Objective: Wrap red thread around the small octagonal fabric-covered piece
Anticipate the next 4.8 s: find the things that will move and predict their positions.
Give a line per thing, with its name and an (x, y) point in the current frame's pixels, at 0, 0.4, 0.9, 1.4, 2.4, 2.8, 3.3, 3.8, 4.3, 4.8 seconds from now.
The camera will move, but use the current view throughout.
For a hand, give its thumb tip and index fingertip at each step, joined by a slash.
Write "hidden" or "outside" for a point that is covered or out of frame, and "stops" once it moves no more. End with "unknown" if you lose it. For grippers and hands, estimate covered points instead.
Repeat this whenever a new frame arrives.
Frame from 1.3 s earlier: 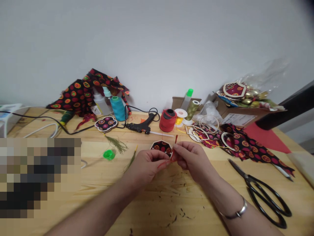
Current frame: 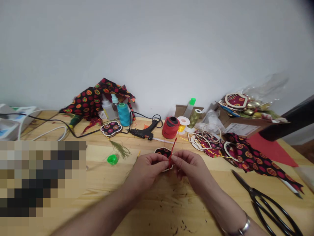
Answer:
short red thread: (171, 153) (168, 152) (168, 153) (167, 160) (170, 158) (172, 156) (174, 157) stops
left hand: (170, 162)/(171, 165) (169, 158)/(169, 162) (168, 158)/(168, 161) (166, 158)/(166, 161) (168, 158)/(166, 161) (170, 161)/(168, 165) (172, 163)/(171, 167) (173, 164)/(171, 168) (174, 163)/(171, 168) (173, 165)/(174, 166)
right hand: (172, 156)/(172, 160) (166, 168)/(167, 166) (169, 164)/(169, 167) (167, 168)/(166, 171) (173, 159)/(165, 160) (171, 161)/(167, 159) (172, 157)/(172, 161) (173, 159)/(173, 164) stops

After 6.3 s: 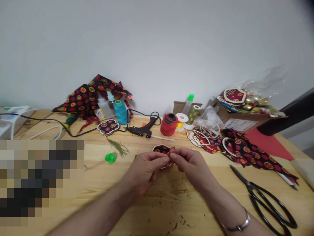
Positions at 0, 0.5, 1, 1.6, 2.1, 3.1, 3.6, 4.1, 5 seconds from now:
left hand: (170, 157)/(171, 160) (166, 153)/(168, 155) (164, 155)/(164, 156) (170, 160)/(169, 164) (172, 161)/(172, 166) (172, 160)/(171, 164) (171, 159)/(169, 164) (169, 158)/(170, 161) (169, 167)/(175, 165)
right hand: (171, 155)/(168, 157) (170, 159)/(168, 163) (165, 171)/(164, 179) (168, 156)/(165, 158) (171, 155)/(170, 159) (171, 154)/(169, 159) (170, 158)/(170, 160) (173, 155)/(173, 160) (172, 154)/(174, 158)

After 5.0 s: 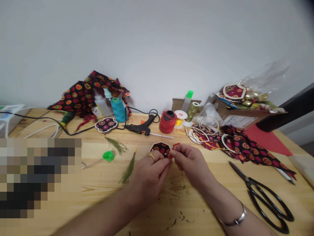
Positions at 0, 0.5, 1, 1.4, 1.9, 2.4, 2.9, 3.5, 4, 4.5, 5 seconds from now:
short red thread: (173, 151) (173, 150) (173, 154) (172, 154) (172, 154) (171, 153) (170, 153) (166, 150) (167, 150) (165, 148) (169, 150)
left hand: (168, 164)/(173, 162) (168, 167)/(173, 164) (167, 161)/(168, 144) (170, 162)/(173, 150) (169, 159)/(170, 161) (170, 158)/(169, 162) (169, 157)/(169, 160) (166, 153)/(167, 156) (165, 151)/(168, 154) (164, 152)/(163, 153) (166, 153)/(165, 156)
right hand: (170, 151)/(172, 155) (170, 151)/(173, 156) (170, 154)/(171, 158) (169, 156)/(169, 160) (170, 156)/(169, 159) (169, 154)/(170, 157) (168, 155)/(168, 156) (171, 153)/(168, 158) (171, 152)/(169, 157) (164, 171)/(161, 176) (170, 154)/(167, 156)

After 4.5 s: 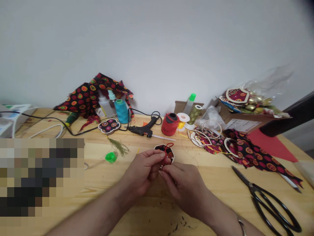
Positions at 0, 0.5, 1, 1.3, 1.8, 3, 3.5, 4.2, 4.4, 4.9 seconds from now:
short red thread: (168, 151) (171, 153) (174, 153) stops
left hand: (166, 155)/(166, 156) (169, 156)/(168, 159) (173, 161)/(173, 165) (174, 161)/(173, 166) (173, 159)/(172, 162) (171, 159)/(171, 164) (170, 167)/(177, 165) (164, 164)/(171, 163) (161, 158)/(166, 148) (170, 166)/(174, 152)
right hand: (166, 174)/(163, 179) (173, 157)/(169, 159) (171, 155)/(174, 162) (173, 155)/(175, 161) (172, 157)/(171, 159) (175, 156)/(175, 161) (173, 154)/(176, 159) (173, 153)/(177, 159) (173, 155)/(177, 160) (172, 160)/(172, 163)

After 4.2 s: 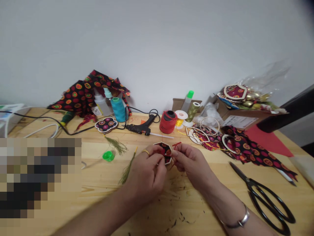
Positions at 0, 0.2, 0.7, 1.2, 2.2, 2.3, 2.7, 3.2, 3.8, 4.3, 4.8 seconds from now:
short red thread: (173, 151) (174, 151) (172, 152) (172, 152) (170, 153) (171, 152) (166, 150) (168, 150) (168, 149) (171, 149) (172, 150)
left hand: (162, 161)/(168, 160) (158, 156)/(163, 145) (168, 163)/(172, 150) (168, 160)/(171, 161) (169, 159)/(170, 163) (169, 158)/(170, 162) (165, 152)/(167, 156) (165, 152)/(166, 154) (162, 150)/(163, 151) (167, 153)/(168, 157) (170, 156)/(170, 161)
right hand: (171, 150)/(175, 156) (170, 152)/(174, 157) (169, 157)/(169, 161) (170, 155)/(170, 159) (168, 155)/(170, 158) (168, 155)/(170, 158) (170, 153)/(167, 159) (167, 157)/(166, 162) (168, 162)/(167, 172) (168, 154)/(163, 155) (169, 153)/(172, 157)

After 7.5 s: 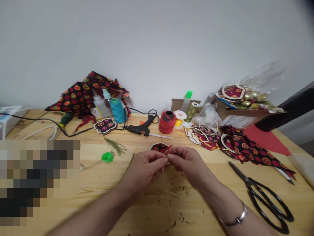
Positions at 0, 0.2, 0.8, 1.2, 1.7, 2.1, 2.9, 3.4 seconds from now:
left hand: (169, 158)/(169, 163) (169, 157)/(168, 161) (169, 156)/(167, 162) (167, 156)/(167, 161) (168, 156)/(168, 162) (165, 155)/(167, 160) (171, 164)/(174, 168) (162, 154)/(163, 159)
right hand: (167, 156)/(165, 157) (168, 155)/(167, 160) (169, 154)/(169, 161) (169, 150)/(169, 160) (169, 155)/(169, 159) (172, 153)/(170, 156) (171, 151)/(172, 157) (171, 151)/(173, 156)

